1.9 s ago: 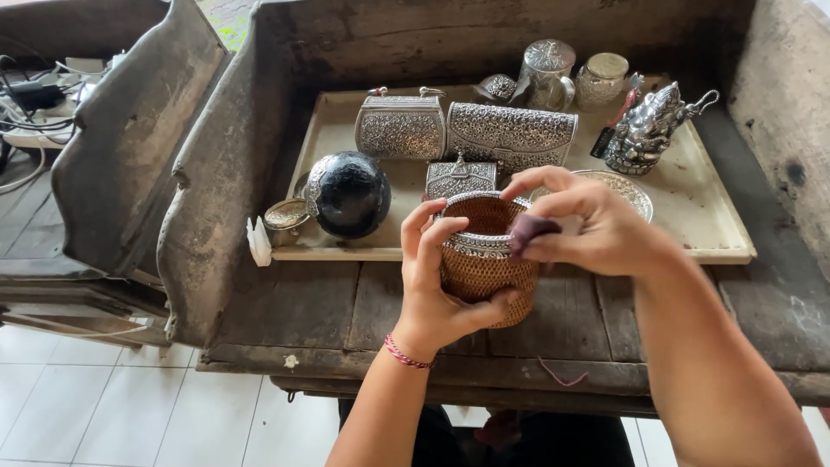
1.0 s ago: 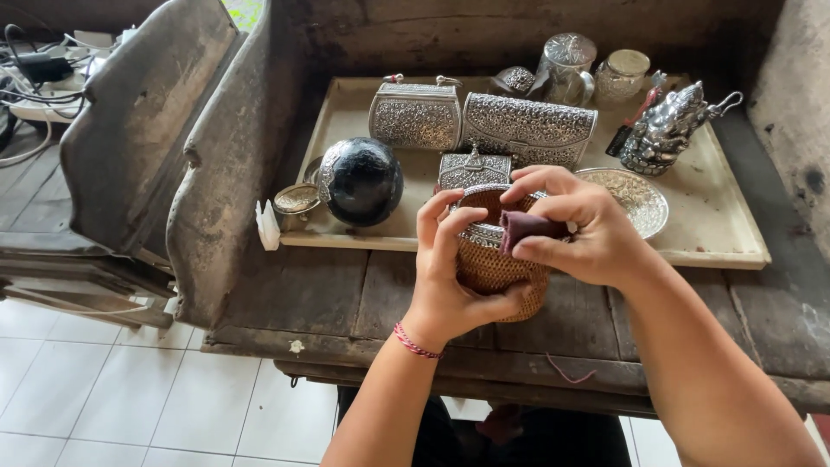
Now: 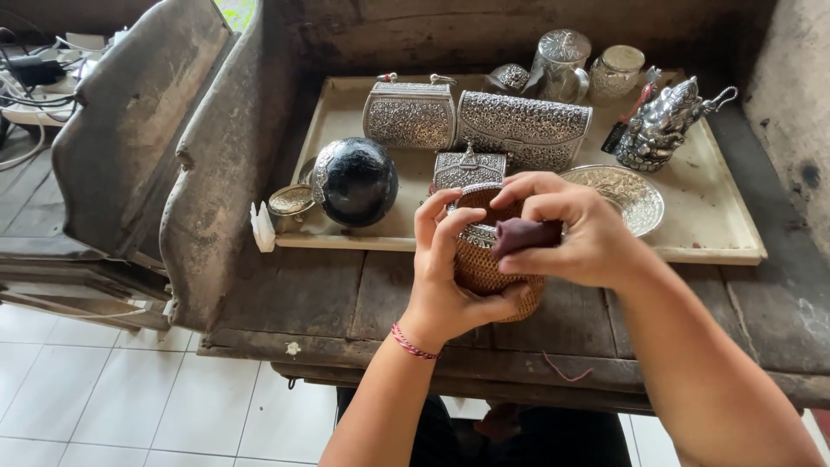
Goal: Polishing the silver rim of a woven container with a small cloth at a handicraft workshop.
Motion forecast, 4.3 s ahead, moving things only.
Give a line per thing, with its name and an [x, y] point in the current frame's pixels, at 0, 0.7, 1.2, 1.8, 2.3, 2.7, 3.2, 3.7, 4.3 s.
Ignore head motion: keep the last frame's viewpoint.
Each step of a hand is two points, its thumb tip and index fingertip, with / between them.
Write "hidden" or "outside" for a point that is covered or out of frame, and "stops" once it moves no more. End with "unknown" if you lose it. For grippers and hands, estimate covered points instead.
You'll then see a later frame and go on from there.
woven container with silver rim: [498, 250] [496, 250] [502, 251] [499, 251] [501, 250] [503, 252] [504, 250] [512, 247] [508, 199]
small purple polishing cloth: [523, 236] [502, 235] [572, 184] [529, 238] [542, 229] [556, 233] [552, 233] [539, 233] [540, 191]
left hand: [522, 289]/[481, 217] [522, 289]/[478, 218] [520, 289]/[475, 217] [521, 291]/[480, 218] [521, 291]/[477, 220] [523, 292]/[481, 222] [524, 290]/[483, 223] [522, 253]/[490, 244] [509, 158]/[464, 194]
right hand: [505, 270]/[527, 251] [509, 251]/[515, 238] [590, 175]/[578, 162] [527, 265]/[518, 231] [547, 251]/[536, 218] [558, 250]/[544, 223] [561, 249]/[544, 224] [544, 241]/[538, 235] [544, 191]/[537, 188]

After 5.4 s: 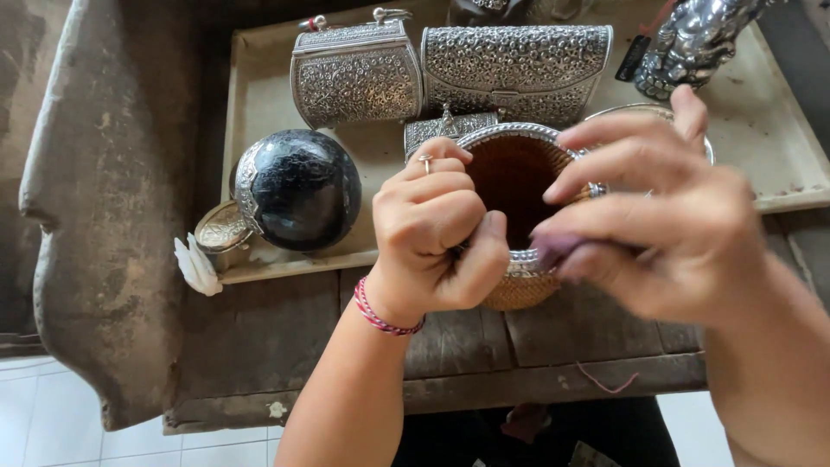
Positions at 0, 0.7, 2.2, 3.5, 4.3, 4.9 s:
woven container with silver rim: [519, 215] [530, 220] [552, 224] [527, 241] [527, 245] [527, 235]
small purple polishing cloth: [558, 249] [563, 269] [580, 232] [571, 248] [548, 273] [574, 238]
left hand: [494, 209]/[446, 248] [490, 219]/[444, 252] [538, 226]/[509, 229] [478, 206]/[431, 261] [485, 211]/[433, 263] [495, 208]/[444, 263]
right hand: [560, 259]/[544, 243] [557, 282]/[553, 249] [598, 240]/[579, 212] [574, 267]/[558, 230] [542, 302]/[528, 250] [578, 267]/[558, 226]

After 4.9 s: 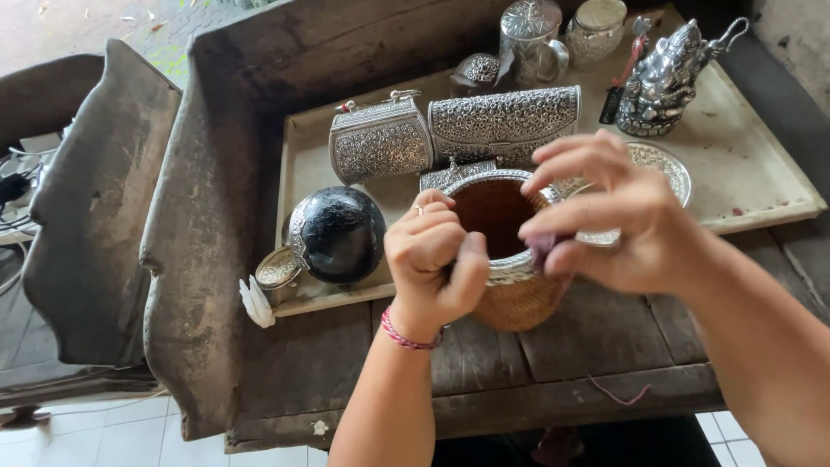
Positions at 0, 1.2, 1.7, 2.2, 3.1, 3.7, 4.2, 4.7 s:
woven container with silver rim: [503, 248] [500, 247] [501, 241] [496, 203] [489, 204] stops
small purple polishing cloth: [543, 249] [527, 270] [529, 266] [532, 215] [533, 214] [515, 221] [518, 228] [520, 228]
left hand: [477, 229]/[442, 273] [466, 234]/[434, 273] [473, 225]/[440, 265] [477, 180]/[440, 222] [476, 188]/[440, 229] [474, 190]/[440, 230] [478, 194]/[444, 235] [474, 198]/[438, 234]
right hand: [549, 271]/[530, 241] [530, 290]/[513, 254] [529, 286]/[513, 255] [535, 223]/[520, 205] [541, 235]/[524, 196] [519, 231]/[505, 210] [517, 237]/[508, 221] [522, 241]/[515, 223]

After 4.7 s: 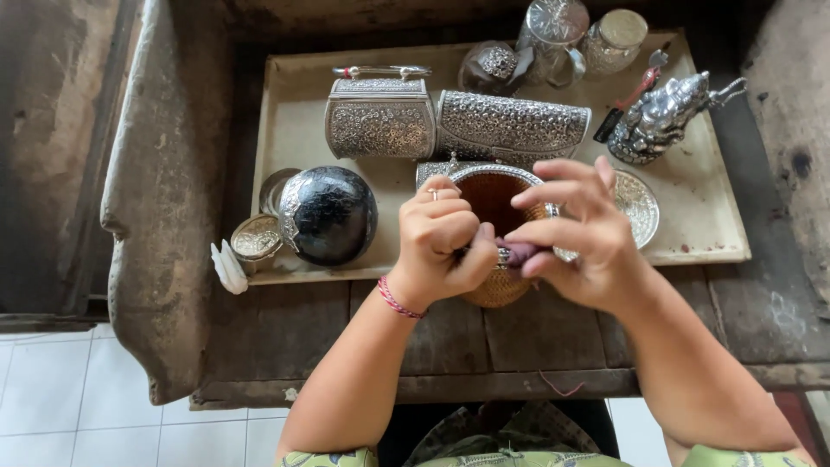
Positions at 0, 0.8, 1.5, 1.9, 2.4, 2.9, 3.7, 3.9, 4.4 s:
woven container with silver rim: [494, 233] [508, 230] [508, 229] [512, 231] [502, 235] [499, 236] stops
small purple polishing cloth: [519, 253] [538, 235] [527, 250] [537, 241] [533, 242] [531, 243] [523, 250] [518, 245] [517, 238]
left hand: [486, 222]/[447, 252] [516, 222]/[476, 250] [507, 219]/[470, 253] [502, 217]/[463, 253] [476, 218]/[444, 243] [466, 208]/[442, 230] [482, 214]/[450, 245] [482, 215]/[447, 245] [471, 210]/[437, 238]
right hand: [521, 269]/[513, 244] [546, 236]/[532, 223] [518, 263]/[514, 238] [533, 264]/[519, 235] [528, 257]/[521, 236] [521, 268]/[516, 236] [505, 267]/[510, 247] [507, 260]/[508, 253] [512, 253]/[508, 240]

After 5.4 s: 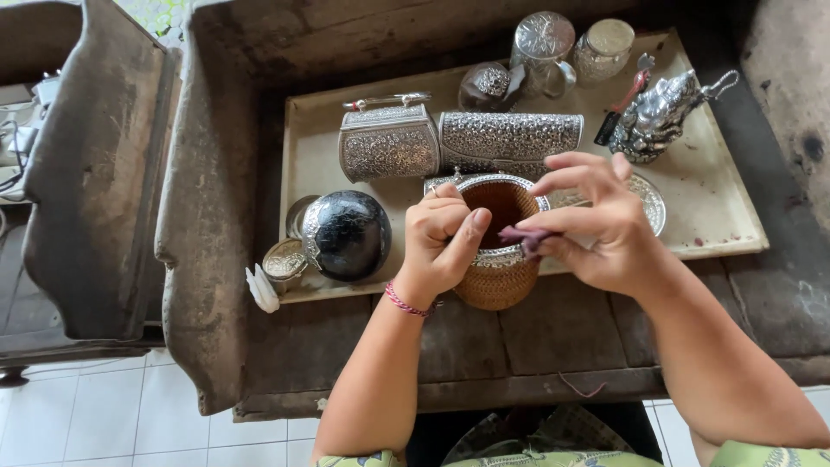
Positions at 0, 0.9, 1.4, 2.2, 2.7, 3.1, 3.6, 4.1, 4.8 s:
small purple polishing cloth: [529, 239] [507, 250] [512, 248] [521, 254] [520, 253] [525, 252] [547, 231] [535, 242] [538, 237]
left hand: [484, 212]/[454, 249] [483, 210]/[450, 245] [475, 211]/[440, 239] [487, 219]/[467, 254] [483, 218]/[459, 253] [474, 215]/[451, 248] [476, 205]/[471, 230] [487, 222]/[463, 258] [480, 219]/[455, 253]
right hand: [534, 239]/[526, 232] [510, 259]/[500, 244] [518, 259]/[504, 245] [496, 281]/[515, 255] [496, 278]/[509, 251] [503, 284]/[508, 251] [542, 247]/[537, 225] [526, 255]/[528, 244] [541, 252]/[532, 236]

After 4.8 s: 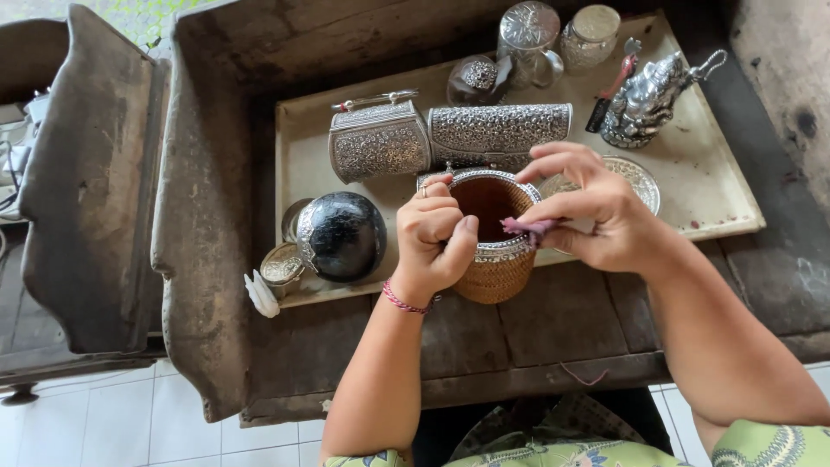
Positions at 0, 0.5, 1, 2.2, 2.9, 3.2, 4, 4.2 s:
small purple polishing cloth: [530, 230] [524, 234] [506, 249] [506, 251] [520, 231] [504, 250] [536, 224] [519, 253]
left hand: [472, 215]/[449, 250] [516, 231]/[501, 240] [487, 215]/[481, 243] [474, 209]/[467, 248] [482, 215]/[474, 241] [490, 217]/[476, 256] [471, 211]/[447, 248] [470, 213]/[448, 249]
right hand: [534, 244]/[524, 229] [518, 255]/[521, 235] [499, 267]/[498, 238] [506, 273]/[502, 247] [522, 241]/[523, 230] [499, 263]/[501, 246] [545, 246]/[534, 221] [508, 269]/[507, 251]

